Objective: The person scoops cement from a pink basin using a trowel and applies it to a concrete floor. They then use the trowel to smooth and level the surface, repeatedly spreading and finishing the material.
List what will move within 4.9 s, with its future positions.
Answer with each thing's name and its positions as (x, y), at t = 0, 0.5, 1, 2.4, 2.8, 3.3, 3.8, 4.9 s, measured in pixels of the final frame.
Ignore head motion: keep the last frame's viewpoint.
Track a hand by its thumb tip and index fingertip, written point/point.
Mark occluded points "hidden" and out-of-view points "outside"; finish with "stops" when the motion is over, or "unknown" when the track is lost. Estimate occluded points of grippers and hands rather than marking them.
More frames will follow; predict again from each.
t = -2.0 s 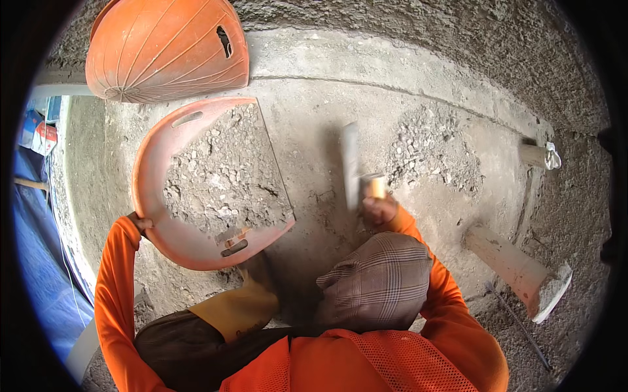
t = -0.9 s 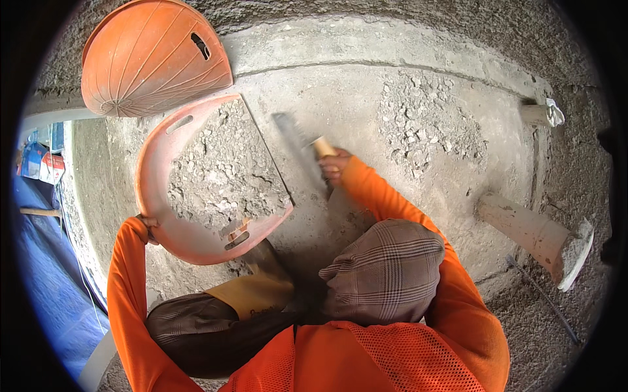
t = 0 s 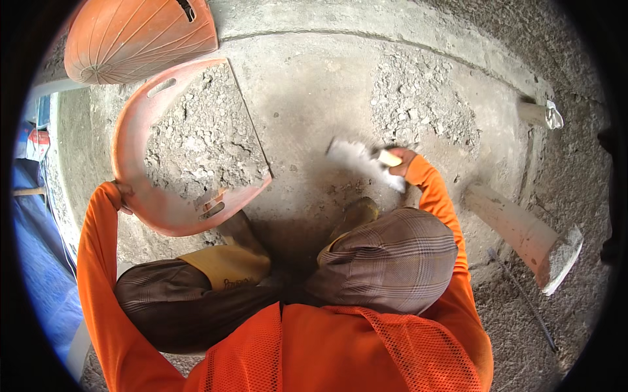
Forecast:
pink-orange plastic scoop basin with cement rubble: (190, 149) (200, 140) (277, 117) (320, 125) (314, 123) (292, 127) (280, 124) (259, 124)
metal trowel with wooden handle: (369, 163) (341, 168) (449, 176) (396, 128) (438, 131) (428, 143) (362, 122) (423, 90)
left hand: (130, 191)/(129, 188) (131, 174)/(132, 165) (204, 134)/(201, 134) (253, 143)/(252, 137) (240, 143)/(240, 139) (219, 151)/(221, 145) (201, 147)/(207, 142) (186, 147)/(190, 142)
right hand: (387, 173)/(380, 160) (362, 176)/(354, 164) (452, 194)/(457, 194) (393, 152)/(398, 136) (429, 161)/(440, 150) (411, 156)/(420, 145) (373, 160)/(374, 137) (416, 105)/(421, 90)

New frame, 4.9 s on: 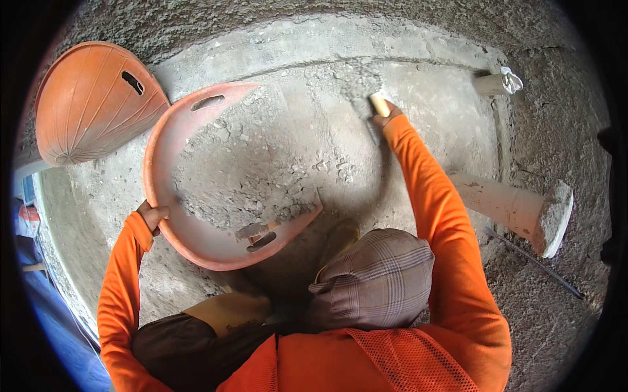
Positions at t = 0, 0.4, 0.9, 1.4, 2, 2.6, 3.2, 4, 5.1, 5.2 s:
pink-orange plastic scoop basin with cement rubble: (228, 176) (225, 178) (214, 179) (201, 190) (191, 197) (190, 195) (190, 195) (189, 197) (176, 202) (175, 202)
metal trowel with wooden handle: (375, 100) (292, 144) (385, 185) (294, 127) (393, 105) (342, 80) (326, 88) (311, 68) (286, 181) (290, 197)
left hand: (167, 213)/(170, 206) (166, 213)/(167, 210) (145, 213)/(147, 211) (138, 231)/(141, 229) (134, 243)/(137, 243) (137, 242)/(139, 244) (137, 245)/(139, 245) (137, 245)/(137, 250) (126, 252)/(132, 248) (126, 252)/(131, 248)
right hand: (372, 117)/(373, 100) (312, 178)/(306, 159) (375, 197)/(383, 187) (284, 153)/(288, 137) (385, 112)/(388, 108) (356, 104)/(353, 96) (348, 94)/(339, 87) (333, 84)/(323, 75) (320, 191)/(305, 183) (320, 209)/(308, 203)

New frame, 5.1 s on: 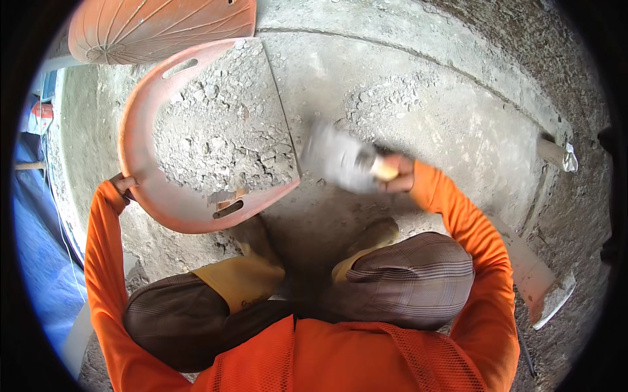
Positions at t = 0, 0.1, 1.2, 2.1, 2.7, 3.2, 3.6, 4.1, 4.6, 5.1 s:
pink-orange plastic scoop basin with cement rubble: (209, 137) (208, 137) (210, 127) (206, 120) (209, 127) (207, 124) (205, 123) (208, 126) (210, 131) (200, 128)
metal trowel with wooden handle: (348, 162) (346, 180) (312, 126) (318, 134) (277, 90) (343, 117) (314, 169) (345, 161) (405, 157) (388, 217)
left hand: (136, 179)/(143, 174) (136, 178)/(143, 173) (152, 159)/(153, 156) (156, 154)/(159, 152) (154, 160)/(155, 157) stops
right hand: (380, 187)/(367, 172) (374, 205)/(361, 192) (313, 142)/(320, 129) (338, 161)/(341, 140) (278, 98)/(290, 96) (339, 132)/(346, 137) (322, 178)/(328, 172) (361, 171)/(372, 168) (428, 157)/(421, 155) (410, 221)/(408, 212)

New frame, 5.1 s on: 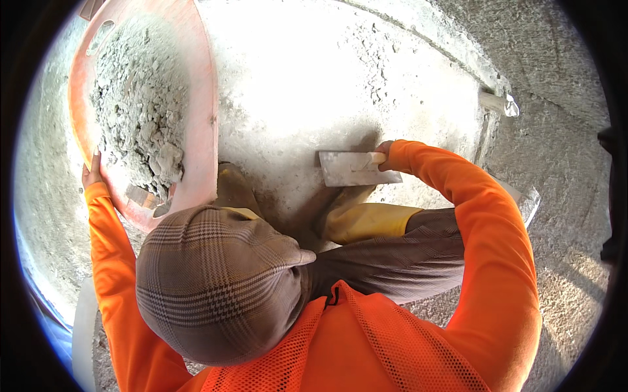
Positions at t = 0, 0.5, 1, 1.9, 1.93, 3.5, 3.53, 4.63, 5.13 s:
pink-orange plastic scoop basin with cement rubble: (145, 108) (136, 106) (131, 103) (137, 100) (138, 100) (148, 100) (150, 100) (151, 99) (162, 96)
metal trowel with wooden handle: (359, 167) (382, 88) (351, 77) (374, 58) (381, 63) (343, 60) (355, 60) (387, 64) (415, 76)
right hand: (382, 167)/(377, 159) (386, 102)/(382, 100) (362, 78)/(362, 78) (374, 63)/(377, 67) (383, 70)/(386, 74) (355, 67)/(359, 64) (367, 68)/(371, 68) (399, 68)/(401, 69) (413, 84)/(419, 92)

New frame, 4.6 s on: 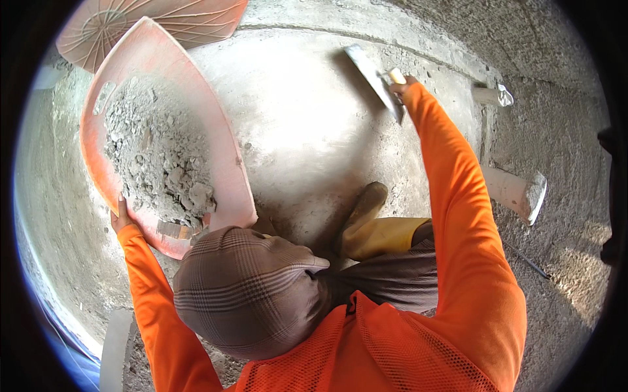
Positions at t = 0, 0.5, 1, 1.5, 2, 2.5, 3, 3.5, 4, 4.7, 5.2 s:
pink-orange plastic scoop basin with cement rubble: (165, 143) (175, 140) (164, 146) (140, 149) (147, 134) (161, 133) (152, 136) (170, 147) (175, 142) (176, 148) (174, 143)
metal trowel with wooden handle: (378, 82) (407, 88) (422, 131) (400, 243) (401, 169) (432, 163) (425, 166) (410, 155) (351, 213) (382, 164) (345, 202)
left hand: (120, 197)/(119, 194) (123, 201)/(122, 198) (119, 203)/(118, 205) (122, 193)/(115, 204) (120, 186)/(112, 195) (117, 198)/(108, 207) (111, 202)/(105, 205) (112, 200)/(109, 209) (121, 207)/(111, 208) (107, 199)/(107, 203) (108, 200)/(105, 205)
right hand: (390, 85)/(392, 84) (407, 95)/(414, 103) (432, 142)/(437, 142) (390, 240)/(391, 243) (385, 173)/(390, 173) (417, 176)/(427, 174) (406, 174)/(415, 172) (416, 173)/(418, 168) (371, 209)/(366, 202) (393, 160)/(392, 151) (368, 190)/(363, 185)

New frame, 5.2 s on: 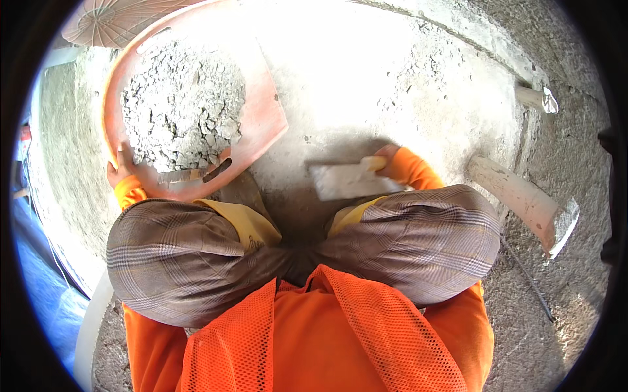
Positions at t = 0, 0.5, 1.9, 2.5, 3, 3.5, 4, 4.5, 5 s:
pink-orange plastic scoop basin with cement rubble: (191, 100) (192, 101) (189, 102) (189, 101) (190, 101) (187, 101) (185, 101) (238, 91) (277, 82)
metal trowel with wooden handle: (355, 178) (418, 129) (434, 119) (397, 100) (346, 105) (434, 108) (417, 164) (419, 71) (413, 85)
left hand: (123, 148)/(121, 152) (123, 148)/(120, 152) (121, 147)/(118, 151) (122, 147)/(121, 151) (125, 145)/(118, 154) (127, 149)/(119, 151) (126, 154)/(136, 153) (155, 135)/(160, 123) (191, 112)/(197, 106)
right hand: (382, 170)/(379, 164) (431, 134)/(432, 134) (441, 122)/(448, 123) (416, 104)/(423, 107) (371, 108)/(375, 101) (434, 121)/(435, 123) (419, 177)/(424, 172) (423, 68)/(429, 67) (400, 100)/(410, 89)

